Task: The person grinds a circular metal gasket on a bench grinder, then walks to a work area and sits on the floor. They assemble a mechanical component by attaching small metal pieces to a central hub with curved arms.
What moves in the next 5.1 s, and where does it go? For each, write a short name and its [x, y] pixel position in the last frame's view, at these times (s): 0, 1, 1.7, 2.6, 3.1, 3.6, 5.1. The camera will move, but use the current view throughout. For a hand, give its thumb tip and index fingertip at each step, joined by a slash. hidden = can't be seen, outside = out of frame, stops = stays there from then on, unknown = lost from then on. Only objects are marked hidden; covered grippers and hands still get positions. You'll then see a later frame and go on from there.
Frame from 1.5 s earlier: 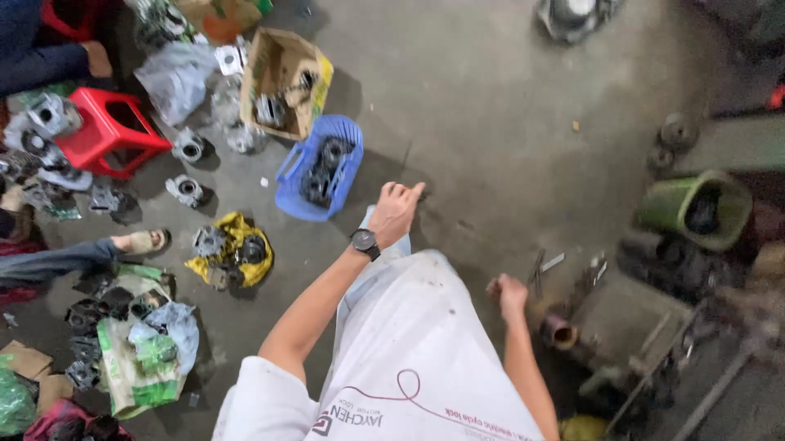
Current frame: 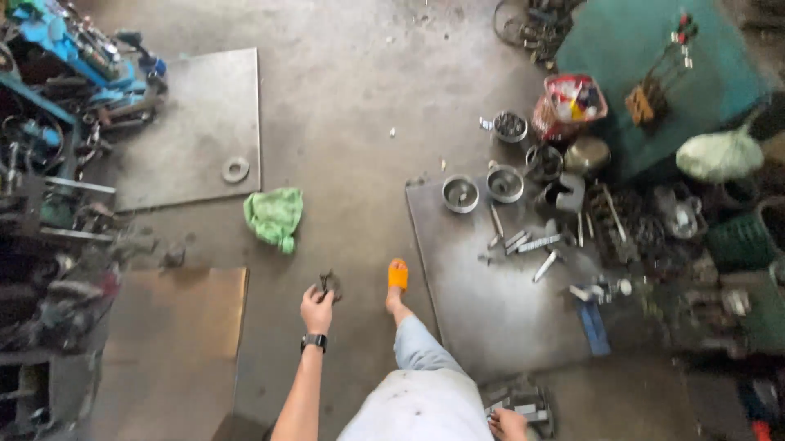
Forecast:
metal gasket with bolt lugs: [326, 288] outside outside outside outside outside outside
left hand: [331, 291]/[314, 287] outside outside outside outside outside outside
right hand: [496, 409]/[494, 414] outside outside outside outside outside outside

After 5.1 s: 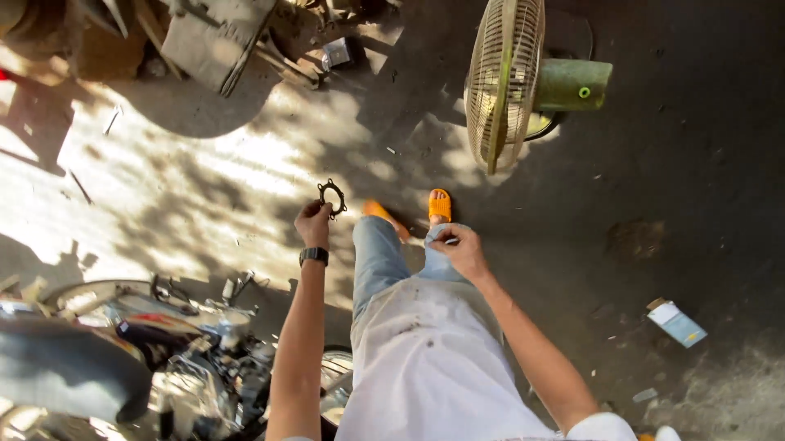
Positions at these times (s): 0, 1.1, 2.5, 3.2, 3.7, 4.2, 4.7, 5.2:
metal gasket with bolt lugs: [331, 198] [416, 21] hidden hidden hidden hidden hidden hidden
thin metal ring: [448, 240] [390, 91] [304, 65] outside outside outside outside outside
left hand: [331, 203]/[323, 203] [380, 84]/[378, 100] [281, 86]/[279, 93] outside outside outside outside outside
right hand: [429, 244]/[436, 239] [388, 99]/[391, 98] [303, 56]/[301, 66] outside outside outside outside outside

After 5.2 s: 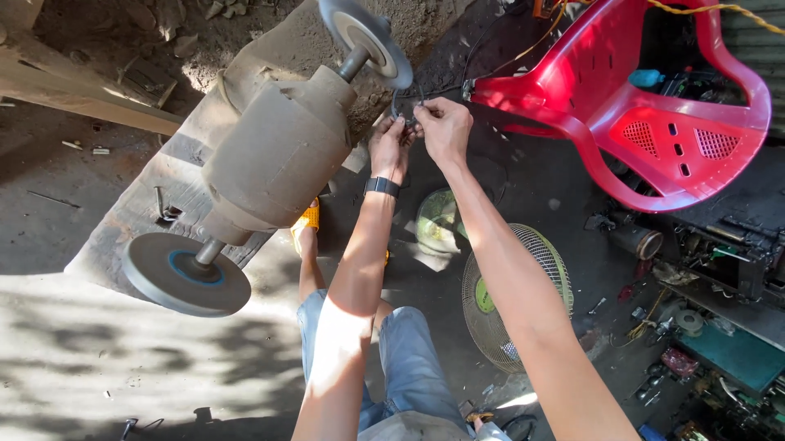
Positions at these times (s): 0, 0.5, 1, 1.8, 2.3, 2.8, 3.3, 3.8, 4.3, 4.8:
thin metal ring: [407, 104] [402, 139] [415, 90] [410, 134] [405, 108] [400, 135] [400, 107] [408, 135] [402, 106] [411, 173]
left hand: [402, 119]/[399, 118] [389, 147]/[389, 148] [406, 105]/[401, 106] [395, 144]/[394, 144] [401, 116]/[402, 117] [389, 146]/[388, 144] [393, 116]/[393, 116] [392, 142]/[391, 141] [396, 113]/[394, 115] [393, 168]/[402, 171]
right hand: [420, 109]/[419, 103] [430, 139]/[423, 149] [424, 101]/[423, 102] [421, 147]/[424, 144] [416, 102]/[415, 104] [419, 138]/[423, 131] [412, 102]/[409, 98] [424, 140]/[425, 134] [418, 96]/[414, 96] [432, 167]/[423, 164]

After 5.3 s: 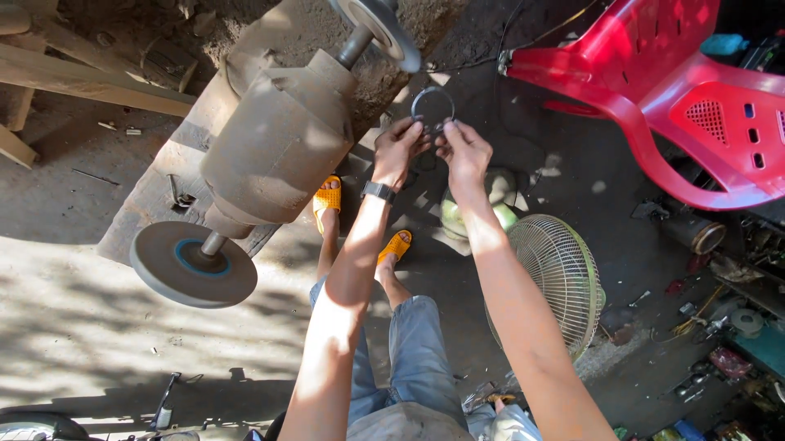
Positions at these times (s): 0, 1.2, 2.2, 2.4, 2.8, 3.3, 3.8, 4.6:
thin metal ring: [432, 109] [432, 74] [432, 74] [416, 98] [433, 116] [425, 83] [432, 107] [407, 110]
left hand: [419, 124]/[419, 117] [423, 92]/[421, 88] [424, 92]/[422, 90] [413, 114]/[411, 114] [414, 125]/[414, 123] [416, 103]/[416, 99] [415, 121]/[416, 116] [401, 130]/[397, 128]
right hand: [447, 125]/[446, 120] [450, 78]/[446, 80] [452, 77]/[452, 75] [436, 90]/[433, 90] [468, 113]/[458, 116] [442, 79]/[442, 76] [460, 106]/[457, 102] [425, 106]/[424, 107]

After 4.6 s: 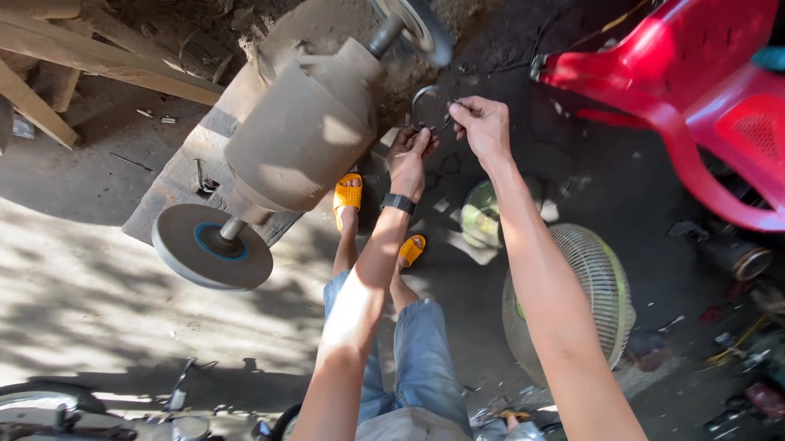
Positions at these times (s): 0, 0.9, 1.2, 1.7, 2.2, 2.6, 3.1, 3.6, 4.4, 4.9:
metal gasket with bolt lugs: hidden [423, 184] [425, 188] [422, 201] [450, 188] [457, 90] [453, 82] [440, 117] [460, 81] [453, 109]
thin metal ring: [432, 108] [456, 217] [370, 207] stops
left hand: [425, 130]/[421, 127] [427, 263]/[426, 262] [426, 265]/[425, 261] [413, 260]/[414, 260] [418, 201]/[409, 201] [438, 101]/[438, 97] [446, 100]/[444, 97] [426, 128]/[423, 123] [456, 97]/[455, 98] [439, 124]/[440, 121]
right hand: [451, 105]/[450, 106] [408, 222]/[409, 218] [425, 196]/[431, 198] [422, 202]/[423, 205] [456, 196]/[457, 197] [471, 99]/[472, 100] [467, 78]/[467, 80] [458, 116]/[459, 115] [468, 80]/[472, 74] [468, 106]/[468, 102]

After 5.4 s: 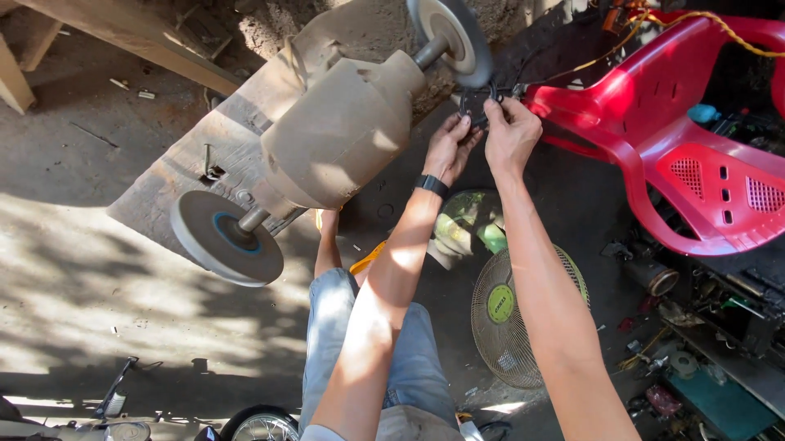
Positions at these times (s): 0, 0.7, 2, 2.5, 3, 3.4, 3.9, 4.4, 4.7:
metal gasket with bolt lugs: [477, 105] [461, 134] [468, 136] [478, 103] [455, 126] [497, 106] [486, 106] [470, 133] [499, 101]
left hand: [469, 118]/[469, 112] [445, 145]/[443, 139] [450, 141]/[447, 136] [463, 113]/[463, 110] [439, 134]/[435, 131] [479, 111]/[481, 107] [472, 112]/[475, 108] [453, 139]/[450, 134] [485, 111]/[488, 109]
right hand: [491, 100]/[491, 100] [478, 133]/[477, 131] [486, 131]/[487, 126] [495, 104]/[494, 99] [474, 131]/[473, 127] [506, 112]/[507, 110] [498, 104]/[496, 108] [485, 131]/[482, 133] [506, 114]/[509, 107]

